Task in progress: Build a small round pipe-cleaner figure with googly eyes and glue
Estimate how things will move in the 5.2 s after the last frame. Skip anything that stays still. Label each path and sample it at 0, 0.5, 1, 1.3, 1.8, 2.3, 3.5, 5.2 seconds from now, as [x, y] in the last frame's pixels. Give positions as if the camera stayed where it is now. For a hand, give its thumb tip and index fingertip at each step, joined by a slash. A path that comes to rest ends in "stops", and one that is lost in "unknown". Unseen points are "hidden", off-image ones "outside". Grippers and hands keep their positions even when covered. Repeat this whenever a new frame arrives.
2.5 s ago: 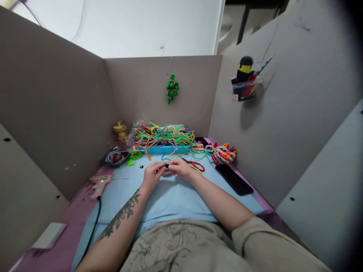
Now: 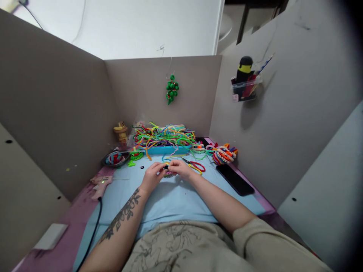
googly eye with blue pipe-cleaner rim: [166, 168] [167, 167] [167, 166] [164, 165] [167, 165] [166, 164] [165, 166] [186, 160]
right hand: [168, 168]/[170, 170] [169, 164]/[170, 168] [168, 164]/[170, 168] [167, 165]/[168, 169] [169, 164]/[171, 168] [168, 164]/[170, 169] [167, 166]/[169, 169] [185, 163]/[185, 162]

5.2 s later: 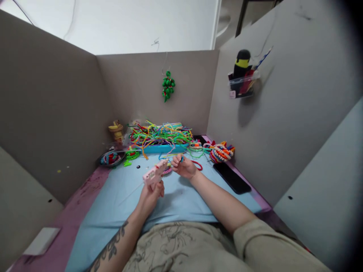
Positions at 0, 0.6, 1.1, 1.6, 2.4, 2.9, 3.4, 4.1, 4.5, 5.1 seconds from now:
pink hot glue gun: hidden [163, 182] [162, 182] [163, 181] [122, 180] [102, 180] [93, 188] stops
googly eye with blue pipe-cleaner rim: [181, 159] [179, 167] [178, 168] [179, 165] [171, 166] [169, 167] [167, 166] stops
right hand: [180, 162]/[181, 161] [178, 170]/[178, 168] [178, 170]/[177, 169] [179, 168]/[178, 167] [173, 167]/[174, 167] [172, 168]/[172, 169] [170, 167]/[170, 168] [169, 166]/[168, 168] [168, 167]/[166, 166] [166, 168]/[165, 168]

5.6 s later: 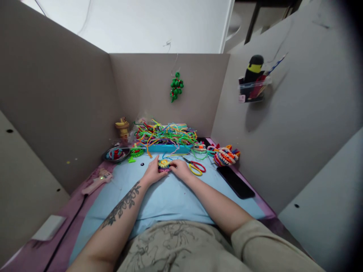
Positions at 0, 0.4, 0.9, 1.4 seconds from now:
right hand: [171, 167]/[168, 166] [170, 167]/[168, 167] [179, 158]/[177, 162] [174, 162]/[173, 167]

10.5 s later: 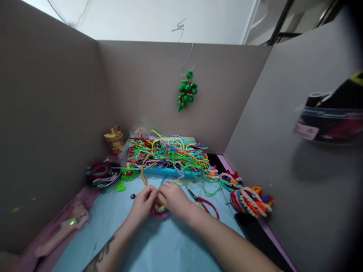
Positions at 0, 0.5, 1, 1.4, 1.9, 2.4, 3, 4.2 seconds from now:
left hand: [159, 190]/[157, 199] [164, 223]/[163, 230] [166, 226]/[166, 234] [165, 226]/[167, 230] [164, 226]/[164, 234] [164, 229]/[164, 236] [164, 231]/[166, 230] [162, 226]/[162, 236]
right hand: [158, 193]/[159, 197] [168, 227]/[162, 231] [171, 232]/[167, 239] [171, 230]/[167, 237] [169, 229]/[163, 232] [167, 232]/[163, 237] [169, 231]/[166, 235] [166, 228]/[162, 231]

